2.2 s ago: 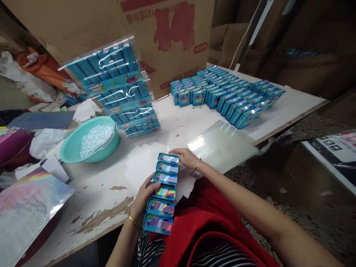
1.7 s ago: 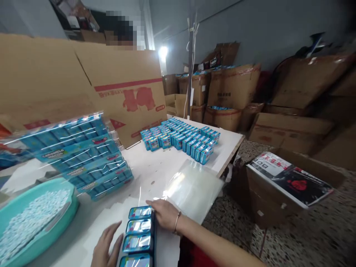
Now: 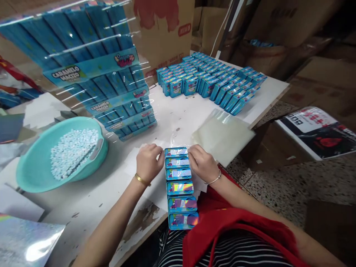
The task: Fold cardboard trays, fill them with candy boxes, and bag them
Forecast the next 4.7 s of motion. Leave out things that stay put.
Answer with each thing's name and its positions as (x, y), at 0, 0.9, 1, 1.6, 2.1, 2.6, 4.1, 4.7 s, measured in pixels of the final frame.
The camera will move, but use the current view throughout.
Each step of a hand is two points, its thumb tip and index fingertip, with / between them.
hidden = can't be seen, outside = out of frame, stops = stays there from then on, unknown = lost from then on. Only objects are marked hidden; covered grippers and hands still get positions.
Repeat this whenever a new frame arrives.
blue tray filled with candy boxes: (180, 188) (180, 192) (179, 192) (177, 203) (174, 211) (180, 179) (182, 170) (177, 204)
clear plastic bag: (176, 139) (179, 139) (176, 140) (168, 179) (166, 203) (175, 174) (178, 168) (177, 196)
left hand: (163, 152)/(163, 157) (162, 162)/(159, 170) (160, 163)/(160, 169) (168, 218)/(169, 224) (190, 246)/(189, 253) (136, 184)/(129, 180) (150, 178)/(146, 179) (126, 226)/(127, 235)
right hand: (190, 153)/(187, 157) (191, 165)/(193, 170) (188, 164)/(189, 168) (201, 205)/(201, 208) (203, 210)/(208, 214) (206, 165)/(208, 171) (211, 156)/(211, 161) (203, 168)/(205, 169)

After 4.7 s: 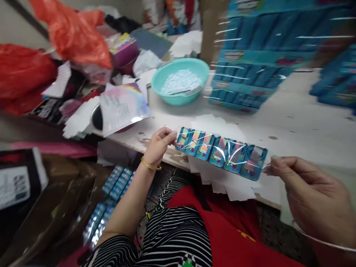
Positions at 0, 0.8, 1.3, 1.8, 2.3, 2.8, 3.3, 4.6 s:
blue tray filled with candy boxes: (220, 151) (133, 232) (129, 238) (100, 235) hidden hidden hidden hidden
clear plastic bag: (221, 151) (133, 232) (129, 238) (100, 235) hidden hidden hidden hidden
white and blue folding cardboard tray: (212, 158) (212, 158) (212, 158) (212, 158) (212, 158) (212, 158) (241, 159) (228, 157)
left hand: (179, 130)/(174, 136) (119, 250)/(122, 259) (126, 262)/(127, 265) (148, 229)/(150, 229) (212, 199)/(214, 173) (236, 194)/(235, 176) (230, 156)/(231, 155) (218, 172)/(217, 175)

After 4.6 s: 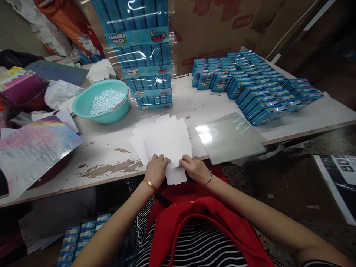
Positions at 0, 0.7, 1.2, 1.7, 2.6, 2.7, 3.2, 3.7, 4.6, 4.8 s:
white and blue folding cardboard tray: (170, 148) (168, 146) (167, 141) (166, 141) (166, 141) (167, 141) (165, 159) (165, 161) (166, 159) (170, 156)
left hand: (167, 163)/(168, 166) (174, 188)/(174, 165) (169, 158)/(170, 149) (169, 169)/(153, 151) (168, 162)/(170, 161) (168, 161)/(170, 160) (165, 131)/(166, 127) (161, 144)/(158, 143) (155, 141)/(159, 143) (157, 140)/(159, 142)
right hand: (185, 163)/(180, 164) (186, 170)/(176, 163) (183, 165)/(172, 158) (176, 162)/(172, 160) (175, 163)/(170, 155) (176, 157)/(184, 138) (180, 148)/(168, 140) (169, 153)/(170, 142) (175, 143)/(172, 143) (177, 139)/(174, 139)

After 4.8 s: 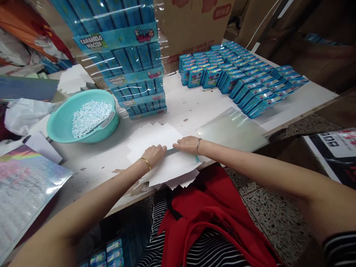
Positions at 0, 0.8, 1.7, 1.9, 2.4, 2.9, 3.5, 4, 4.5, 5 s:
white and blue folding cardboard tray: (173, 163) (169, 158) (171, 159) (171, 159) (172, 162) (183, 160) (184, 157) (182, 148) (180, 149) (177, 144)
left hand: (159, 152)/(162, 153) (168, 165)/(167, 164) (170, 168)/(169, 169) (170, 170)/(169, 165) (155, 166)/(155, 167) (171, 183)/(178, 179) (181, 174)/(181, 177) (183, 169)/(179, 153) (186, 172)/(175, 155) (185, 165)/(181, 169)
right hand: (181, 147)/(177, 148) (181, 169)/(176, 156) (182, 167)/(186, 165) (182, 169)/(186, 166) (180, 173)/(171, 162) (192, 176)/(193, 176) (196, 184)/(189, 173) (197, 170)/(190, 163) (191, 170)/(188, 170) (191, 164)/(189, 145)

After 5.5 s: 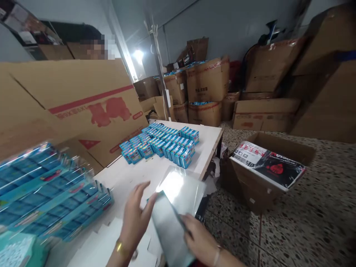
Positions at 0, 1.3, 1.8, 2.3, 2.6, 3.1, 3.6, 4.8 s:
white and blue folding cardboard tray: (170, 230) (210, 184) (181, 191) (181, 188) (182, 186) (180, 184) (180, 182) (180, 176)
bunch of blue candy boxes: hidden (179, 145) (174, 176) (180, 171) (182, 170) (182, 170) (181, 166) (177, 162)
left hand: (156, 196)/(152, 185) (181, 149)/(167, 135) (175, 188)/(172, 161) (179, 186)/(183, 159) (180, 185)/(185, 160) (179, 183)/(185, 159) (178, 177)/(183, 156) unknown
right hand: (188, 235)/(173, 220) (222, 194)/(213, 183) (188, 194)/(183, 190) (189, 193)/(184, 187) (188, 193)/(185, 187) (186, 192)/(184, 185) (186, 192)/(184, 184) (184, 188)/(184, 178)

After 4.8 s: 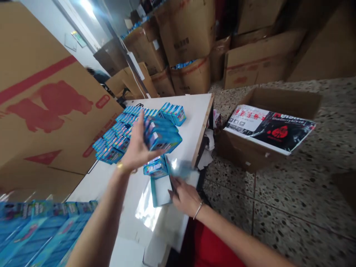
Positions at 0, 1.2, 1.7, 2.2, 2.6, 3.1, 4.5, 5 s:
white and blue folding cardboard tray: (161, 184) (160, 186) (160, 196) outside stops
bunch of blue candy boxes: (156, 166) (156, 166) (150, 172) (79, 266) outside stops
bunch of blue candy boxes: hidden (161, 186) (159, 196) outside stops
clear plastic bag: hidden hidden hidden (167, 209) (167, 209) (167, 211) (166, 211) (155, 220)
right hand: (170, 192)/(169, 177) (166, 182)/(169, 166) (165, 182)/(168, 168) outside/(101, 252) (161, 215)/(157, 207) (154, 217)/(152, 213) (165, 200)/(170, 201) (158, 193)/(161, 191)

